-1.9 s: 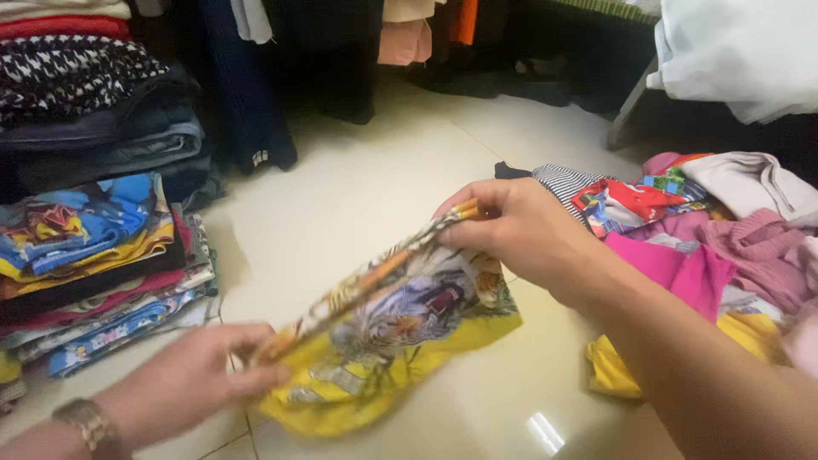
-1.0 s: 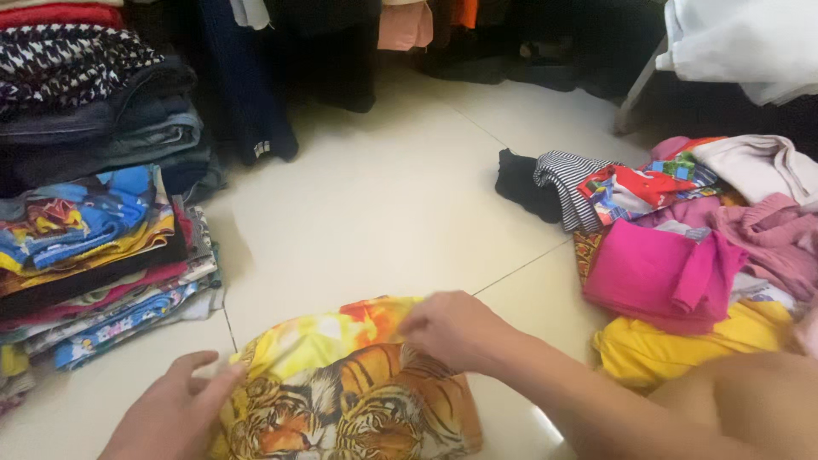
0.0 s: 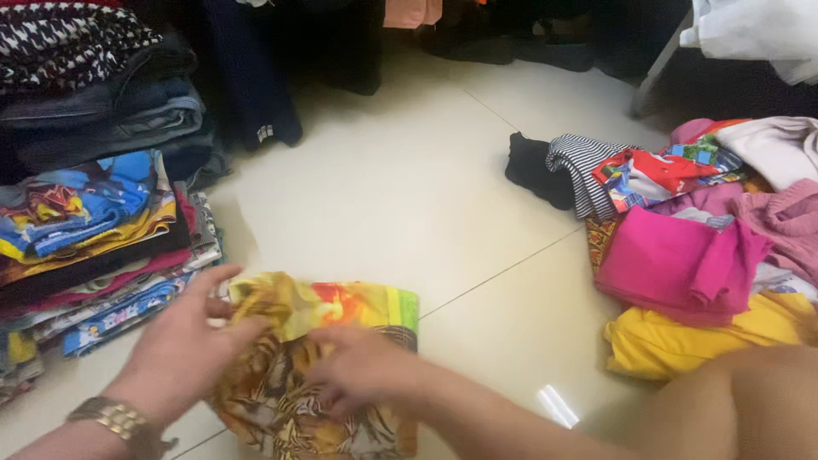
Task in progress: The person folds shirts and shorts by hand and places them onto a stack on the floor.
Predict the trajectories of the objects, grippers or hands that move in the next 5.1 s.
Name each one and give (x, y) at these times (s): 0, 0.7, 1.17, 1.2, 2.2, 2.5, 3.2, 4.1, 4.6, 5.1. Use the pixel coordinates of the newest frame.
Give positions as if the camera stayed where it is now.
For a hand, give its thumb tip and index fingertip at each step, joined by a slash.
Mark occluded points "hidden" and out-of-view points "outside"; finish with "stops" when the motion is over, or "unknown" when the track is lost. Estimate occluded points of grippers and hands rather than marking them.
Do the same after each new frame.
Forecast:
yellow tiger-print shorts: (320, 364) (351, 362) (308, 337) (297, 332) outside outside (64, 216) stops
pink Minnie tank top: (677, 264) (677, 264) (677, 264) (677, 264) (677, 264) (677, 264) (677, 264) (582, 216) (338, 339) (357, 357)
left hand: (265, 323)/(240, 270) (329, 454)/(343, 441) (244, 372)/(243, 360) (232, 361)/(238, 353) (1, 251)/(29, 259) (2, 248)/(14, 239) (182, 378)/(197, 381) (361, 385)/(381, 349) (318, 310)/(362, 309) (232, 367)/(222, 351)
right hand: (305, 379)/(305, 337) (372, 336)/(399, 308) (341, 286)/(334, 277) (336, 284)/(328, 272) outside (66, 193)/(8, 175) (180, 261)/(160, 217) (584, 254)/(593, 248) (356, 324)/(345, 326) (478, 301)/(469, 282)

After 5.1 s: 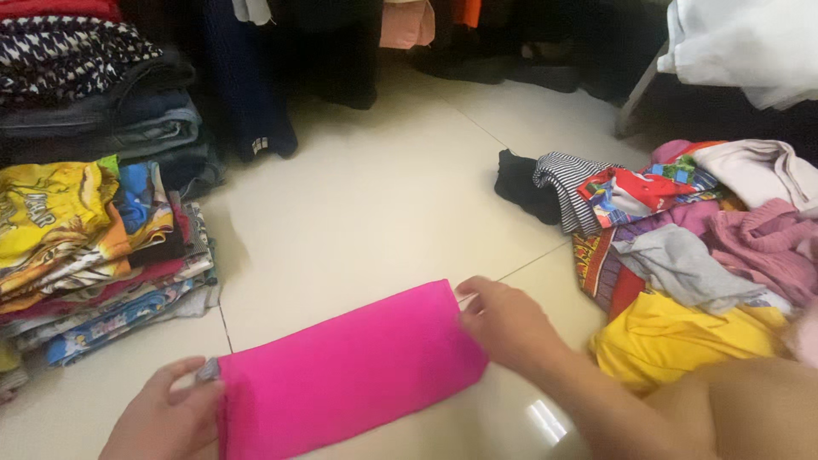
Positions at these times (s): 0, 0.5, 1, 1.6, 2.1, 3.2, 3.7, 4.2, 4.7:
pink Minnie tank top: (348, 371) (342, 372) (364, 364) (363, 365) (397, 369) (372, 377) (357, 228) (366, 357) (364, 359)
left hand: (222, 380)/(212, 364) (273, 421)/(265, 419) (263, 296)/(269, 289) (280, 438)/(276, 376) (360, 449)/(353, 450) (259, 334)/(307, 378) (202, 243)/(217, 229) (245, 371)/(255, 344) (304, 332)/(302, 325)
right hand: (468, 316)/(460, 297) (418, 384)/(422, 388) (419, 240)/(414, 242) (372, 317)/(393, 340) (439, 347)/(436, 315) (497, 310)/(496, 264) (535, 219)/(528, 178) (484, 296)/(481, 298) (467, 287)/(465, 287)

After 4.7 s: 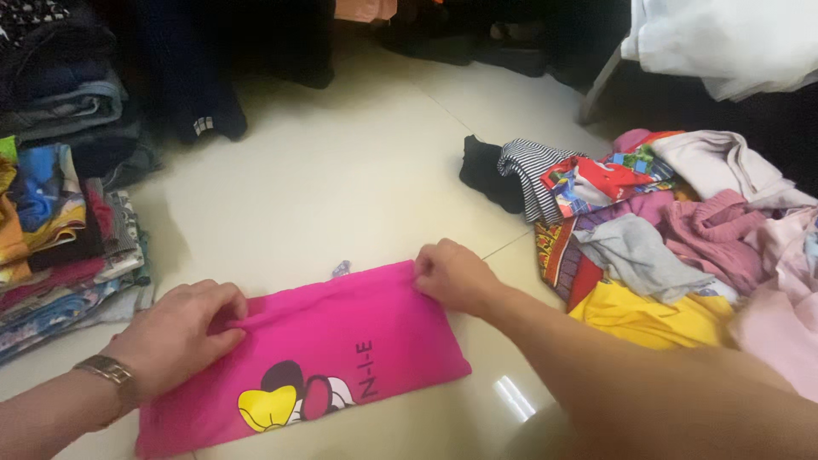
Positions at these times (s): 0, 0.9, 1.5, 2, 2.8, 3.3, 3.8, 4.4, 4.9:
pink Minnie tank top: (313, 358) (282, 356) (271, 363) (314, 355) (301, 356) (317, 341) (242, 361) (290, 345) (302, 348)
left hand: (241, 334)/(239, 327) (208, 415)/(207, 343) (99, 383)/(100, 392) (278, 309)/(267, 319) (217, 415)/(207, 371) (222, 371)/(226, 378) (189, 328)/(197, 310) (305, 443)/(330, 387) (300, 436)/(333, 395)
right hand: (422, 280)/(420, 279) (339, 344)/(352, 285) (333, 323)/(355, 278) (332, 333)/(338, 304) (322, 326)/(306, 344) (316, 369)/(291, 349) (255, 287)/(253, 314) (316, 314)/(308, 311) (343, 291)/(352, 260)

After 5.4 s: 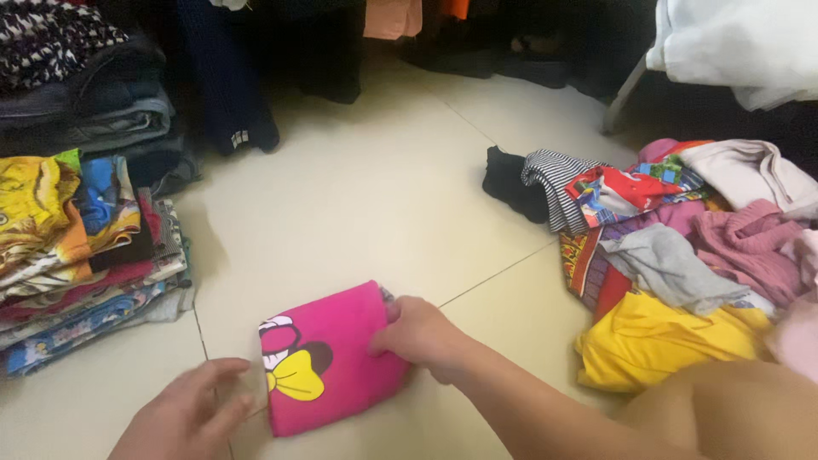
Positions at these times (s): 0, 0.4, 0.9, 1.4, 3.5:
pink Minnie tank top: (332, 358) (256, 347) (46, 334) outside outside
grey Minnie tank top: (668, 267) (668, 267) (668, 267) hidden (514, 296)
left hand: (248, 399)/(244, 369) (199, 332)/(268, 370) (88, 324)/(129, 307) outside (334, 408)/(343, 370)
right hand: (370, 347)/(375, 331) (306, 324)/(305, 289) (239, 302)/(225, 262) (6, 206)/outside (559, 281)/(547, 286)

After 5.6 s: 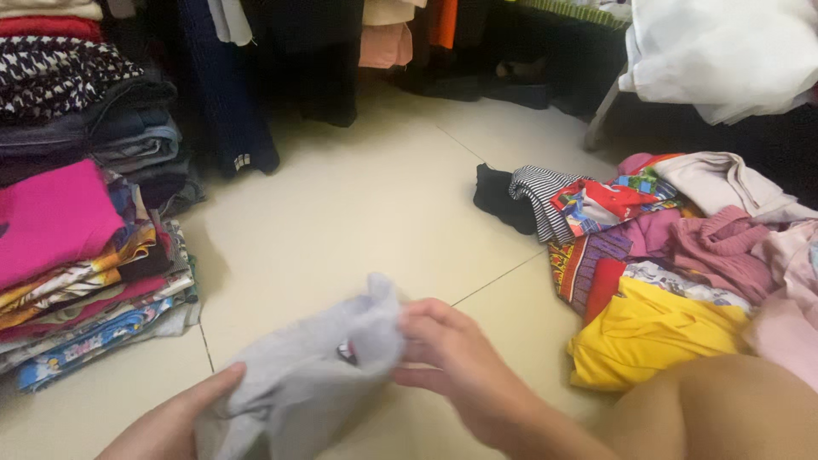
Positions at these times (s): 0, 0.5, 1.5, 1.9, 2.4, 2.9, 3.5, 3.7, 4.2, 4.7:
grey Minnie tank top: (313, 377) (337, 379) (323, 349) (325, 233) (335, 373) (337, 377) (335, 380) (338, 379) (315, 384) (301, 385)
left hand: (242, 369)/(284, 400) (265, 406)/(259, 417) (212, 338)/(260, 333) (178, 230)/(187, 224) (224, 419)/(210, 454) (227, 406)/(198, 368) (208, 430)/(207, 434) (223, 412)/(223, 415) (229, 423)/(228, 415) (227, 425)/(225, 399)
right hand: (399, 329)/(402, 332) (403, 376)/(411, 385) (456, 277)/(453, 282) (480, 205)/(476, 176) (469, 398)/(456, 399) (451, 326)/(449, 297) (470, 335)/(480, 337) (458, 322)/(459, 329) (398, 301)/(396, 309) (371, 394)/(378, 327)

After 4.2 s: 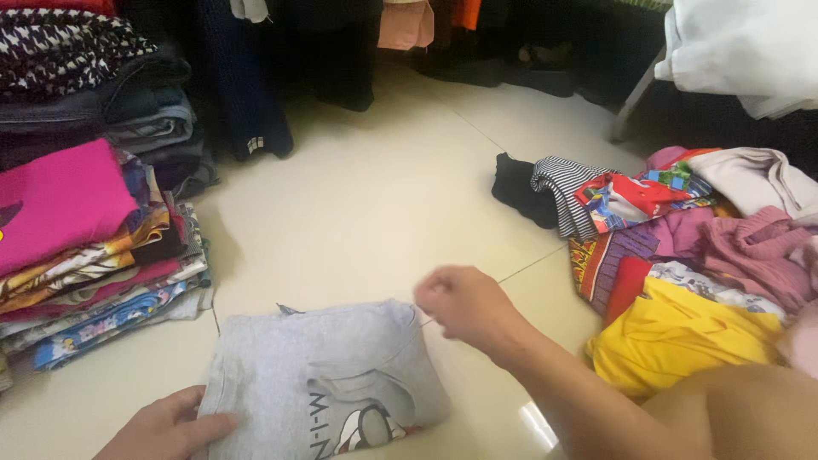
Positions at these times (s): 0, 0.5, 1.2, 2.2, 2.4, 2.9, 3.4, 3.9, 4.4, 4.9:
grey Minnie tank top: (326, 377) (313, 378) (339, 354) (292, 288) (216, 305) outside (51, 194) (77, 186) stops
left hand: (239, 414)/(238, 404) (238, 416)/(235, 388) (382, 427)/(371, 360) (272, 325)/(264, 318) (181, 308)/(197, 284) outside (38, 180)/(44, 159) (66, 211)/(80, 178) (326, 383)/(350, 329) (341, 445)/(358, 392)
right hand: (415, 299)/(413, 307) (384, 393)/(392, 323) (414, 329)/(411, 347) (321, 244)/(373, 227) (268, 255)/(273, 252) (60, 146)/(68, 140) (73, 184)/(44, 139) (246, 290)/(236, 226) (628, 282)/(623, 279) (596, 283)/(596, 292)

